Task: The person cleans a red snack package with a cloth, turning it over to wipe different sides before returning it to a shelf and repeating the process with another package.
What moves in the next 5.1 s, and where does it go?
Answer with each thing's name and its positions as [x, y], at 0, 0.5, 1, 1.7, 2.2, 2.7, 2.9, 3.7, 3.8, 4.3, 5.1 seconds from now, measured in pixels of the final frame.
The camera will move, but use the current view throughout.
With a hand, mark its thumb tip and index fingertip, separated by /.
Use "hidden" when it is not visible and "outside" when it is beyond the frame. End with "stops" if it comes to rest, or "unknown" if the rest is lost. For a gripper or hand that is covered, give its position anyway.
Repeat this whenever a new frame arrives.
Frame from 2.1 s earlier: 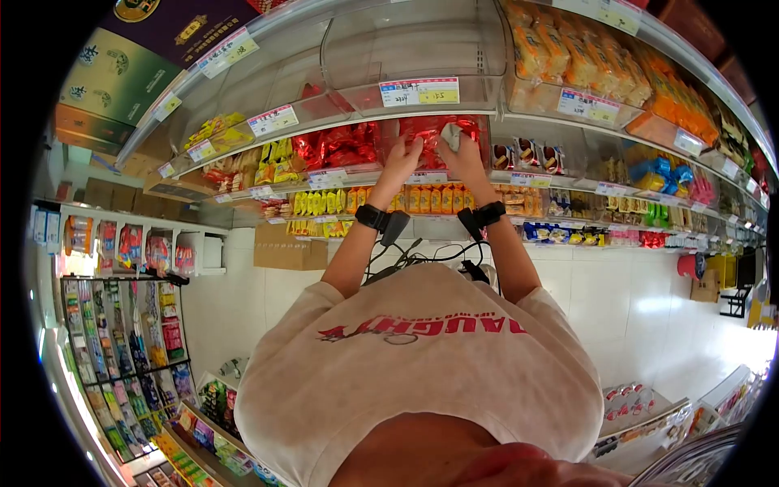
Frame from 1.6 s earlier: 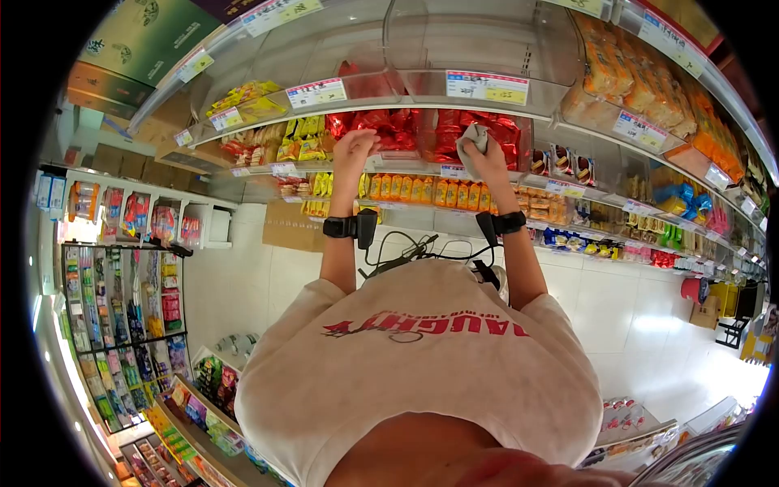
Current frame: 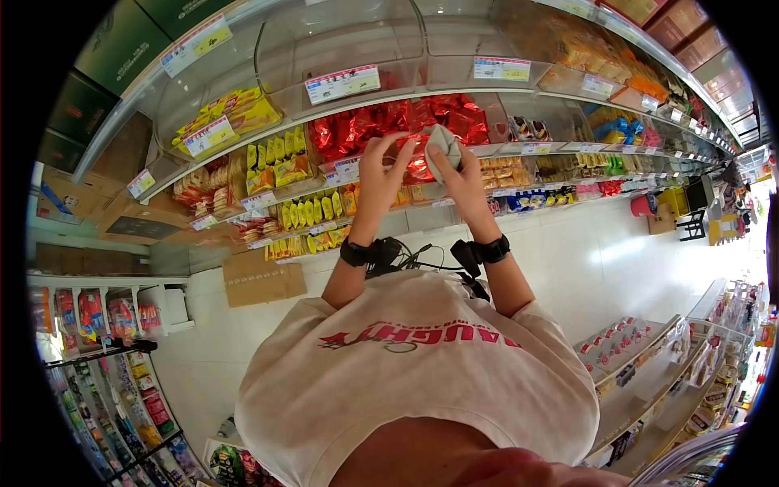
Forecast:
grey cleaning cloth: [443, 147] [466, 130] [499, 173] [526, 167] [529, 184] [529, 183] [522, 192] [534, 176] [532, 174] [522, 159] [422, 184]
red foil snack package: [416, 161] [447, 154] [482, 147] [485, 144] [501, 162] [505, 152] [508, 150] [518, 163] [510, 161] [476, 162] [458, 182]
left hand: [410, 144]/[404, 134] [474, 153]/[475, 155] [485, 149]/[477, 146] [493, 154]/[484, 137] [500, 171]/[502, 155] [506, 167]/[501, 153] [502, 170]/[499, 155] [523, 182]/[504, 157] [514, 178]/[495, 151] [474, 172]/[466, 160] [413, 195]/[412, 193]
right hand: [434, 147]/[434, 144] [475, 165]/[477, 136] [497, 175]/[486, 162] [527, 163]/[515, 157] [518, 181]/[512, 172] [515, 183]/[513, 190] [514, 194]/[519, 189] [529, 179]/[520, 178] [531, 175]/[521, 173] [516, 157]/[508, 154] [416, 192]/[422, 179]

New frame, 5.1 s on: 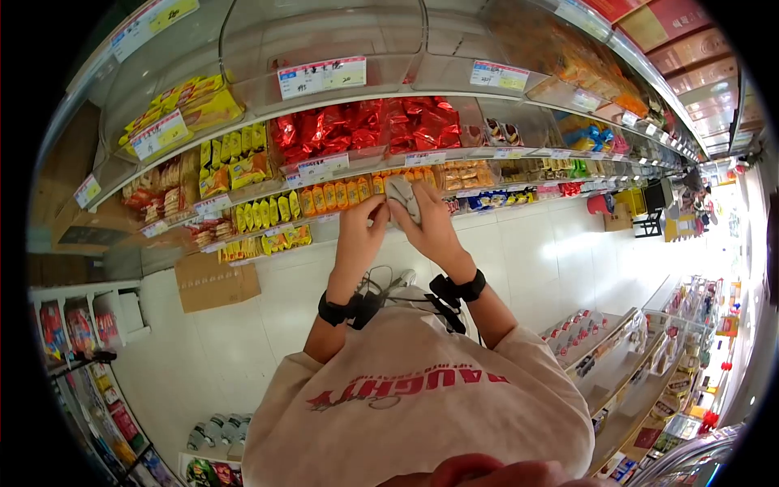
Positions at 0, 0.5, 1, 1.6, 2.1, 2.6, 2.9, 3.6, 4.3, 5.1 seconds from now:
grey cleaning cloth: [402, 196] [440, 192] [475, 148] [452, 139] [455, 124] [349, 123] [323, 134] [364, 150] [471, 171] [505, 182]
red foil snack package: [440, 194] [427, 203] [461, 169] [444, 122] hidden hidden hidden hidden hidden hidden
red foil snack package: hidden hidden hidden hidden hidden [316, 132] [301, 135] [330, 150] [434, 178] [487, 184]
left hand: [390, 207]/[389, 204] [425, 188]/[426, 186] [454, 149]/[451, 147] [440, 128]/[436, 116] [392, 125]/[394, 122] [318, 134]/[304, 120] [309, 134]/[295, 123] [326, 149]/[327, 148] [429, 171]/[419, 158] [462, 192]/[450, 184]
right hand: [394, 205]/[401, 190] [443, 196]/[443, 176] [470, 153]/[463, 150] [451, 148]/[452, 133] [453, 125]/[455, 120] [345, 115]/[338, 126] [317, 130]/[314, 135] [354, 144]/[351, 145] [471, 164]/[456, 159] [500, 192]/[506, 176]

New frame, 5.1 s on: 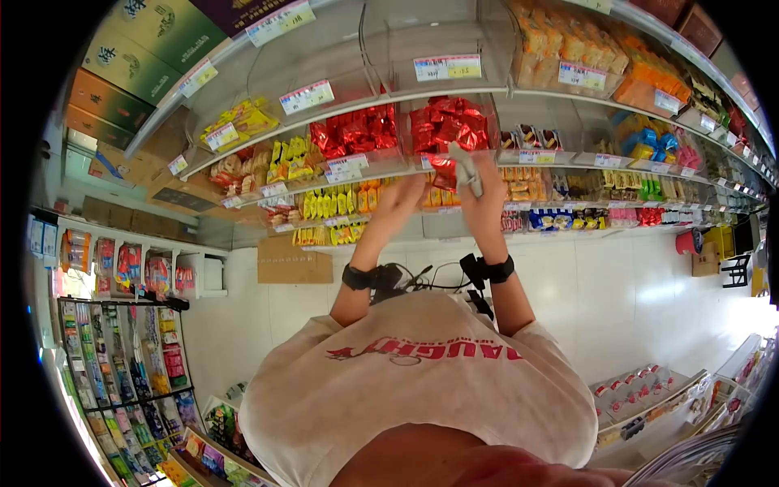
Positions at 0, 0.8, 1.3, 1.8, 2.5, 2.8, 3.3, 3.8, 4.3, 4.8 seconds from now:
grey cleaning cloth: [465, 168] [422, 156] [411, 170] [397, 177] [333, 190] [317, 189] [317, 193] [345, 188] [420, 162] [439, 144]
red foil snack package: [443, 170] [388, 168] [371, 167] [374, 194] [309, 198] [291, 187] [298, 201] [330, 191] [385, 159] [440, 122]
left hand: [422, 179]/[427, 176] [388, 172]/[400, 165] [364, 161]/[368, 159] [371, 194]/[374, 190] [297, 194]/[308, 189] [279, 196]/[282, 189] [293, 207]/[295, 199] [327, 192]/[328, 196] [371, 150]/[380, 160] [431, 115]/[438, 122]
right hand: [463, 179]/[463, 161] [423, 147]/[421, 150] [393, 173]/[401, 173] [385, 163]/[386, 176] [318, 194]/[327, 185] [301, 196]/[312, 198] [308, 192]/[317, 191] [330, 191]/[342, 198] [410, 162]/[412, 163] [441, 154]/[442, 135]

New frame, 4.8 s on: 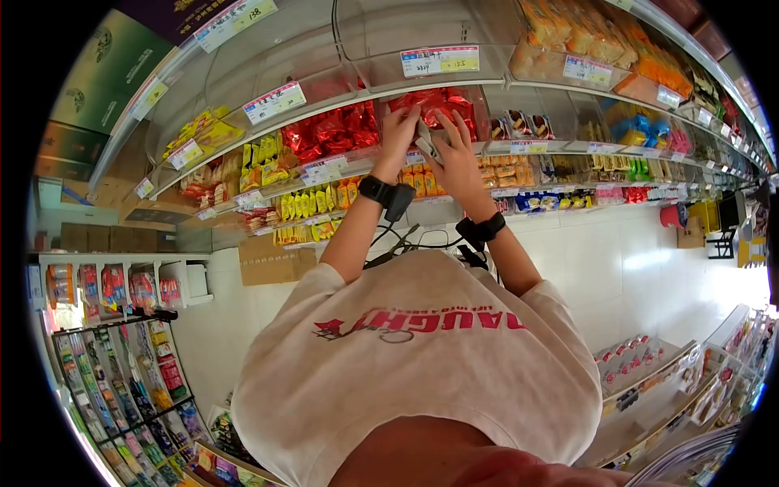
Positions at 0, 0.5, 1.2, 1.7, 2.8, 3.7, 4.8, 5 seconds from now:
grey cleaning cloth: [427, 142] [415, 134] [330, 132] [332, 128] [333, 162] [327, 158] [313, 196] [298, 196]
red foil snack package: hidden hidden hidden hidden [308, 161] [300, 180] [274, 195] [275, 200]
left hand: [416, 109]/[423, 116] [405, 160]/[415, 155] [246, 400]/[242, 361] [236, 417]/[208, 411] [275, 216]/[269, 196] [295, 190]/[292, 176] [274, 204]/[263, 188] [269, 209]/[266, 196]
right hand: [430, 154]/[431, 133] [413, 147]/[416, 133] [313, 137]/[331, 122] [322, 137]/[332, 115] [333, 171]/[319, 151] [314, 153]/[316, 147] [301, 179]/[306, 167] [290, 191]/[298, 182]

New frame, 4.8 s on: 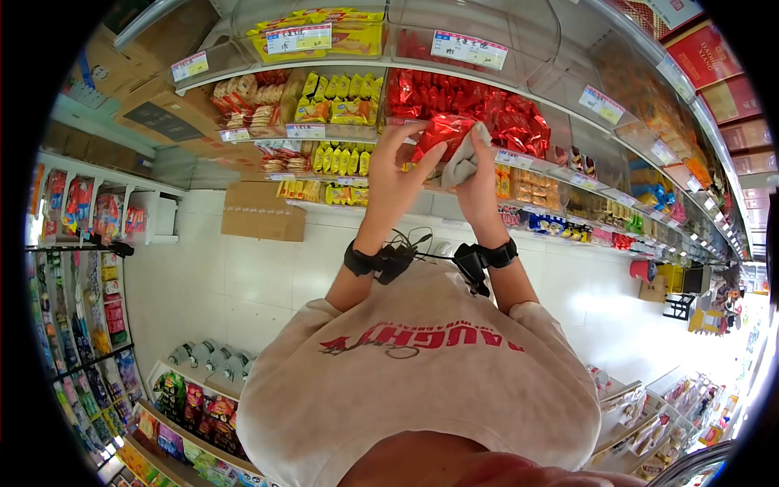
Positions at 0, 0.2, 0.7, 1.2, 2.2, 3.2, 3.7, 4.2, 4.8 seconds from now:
grey cleaning cloth: [465, 158] [465, 152] [494, 174] [541, 184] [570, 189] [554, 202] [577, 202] [580, 201] [604, 217]
red foil snack package: [443, 139] [425, 144] [466, 157] [530, 191] hidden [540, 185] [549, 206] [550, 190] [579, 192]
left hand: [440, 149]/[427, 125] [418, 151]/[405, 134] [455, 164]/[445, 132] [543, 190]/[536, 193] [562, 190]/[556, 203] [545, 172]/[539, 174] [559, 200]/[549, 197] [552, 180]/[546, 174] [575, 196]/[570, 172]
right hand: [468, 137]/[462, 126] [464, 144]/[465, 137] [476, 166]/[478, 162] [544, 176]/[529, 169] [554, 212]/[569, 186] [545, 200]/[542, 194] [577, 194]/[573, 187] [564, 204]/[564, 193] [595, 210]/[605, 189]

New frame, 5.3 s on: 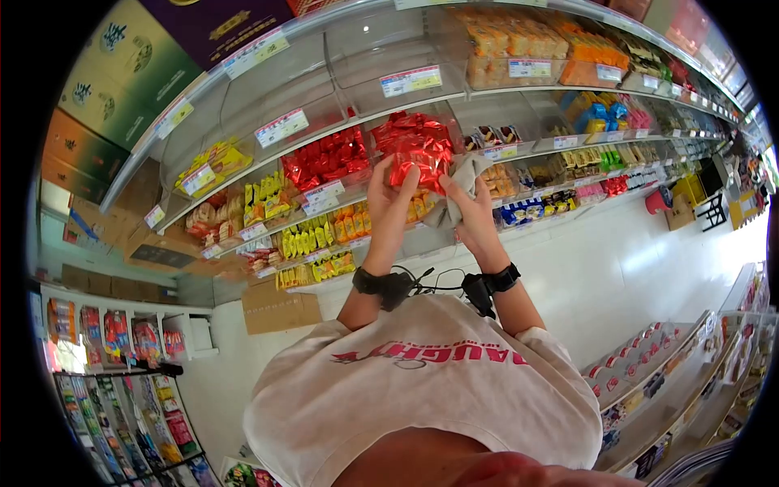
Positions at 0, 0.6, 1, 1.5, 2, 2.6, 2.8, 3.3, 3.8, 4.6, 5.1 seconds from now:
grey cleaning cloth: [460, 185] [421, 168] [354, 190] [354, 195] [399, 185] [466, 179] [483, 180] [449, 185] [401, 186] [406, 177] [426, 153]
red foil snack package: [420, 163] [333, 184] [328, 188] [326, 201] [364, 189] [447, 201] [462, 195] [441, 213] [371, 190] [386, 172] [409, 139]
left hand: [414, 171]/[403, 154] [334, 188]/[325, 171] [332, 202]/[318, 184] [320, 214]/[322, 201] [358, 190]/[360, 181] [445, 185]/[444, 185] [459, 184]/[457, 178] [435, 197]/[434, 192] [361, 193]/[355, 182] [388, 183]/[385, 179] [411, 148]/[405, 153]
right hand: [448, 181]/[452, 164] [419, 158]/[422, 149] [342, 187]/[344, 182] [342, 193]/[345, 182] [388, 179]/[387, 173] [460, 193]/[461, 186] [475, 189]/[475, 182] [447, 190]/[446, 180] [385, 187]/[391, 183] [395, 178]/[399, 175] [429, 163]/[430, 146]

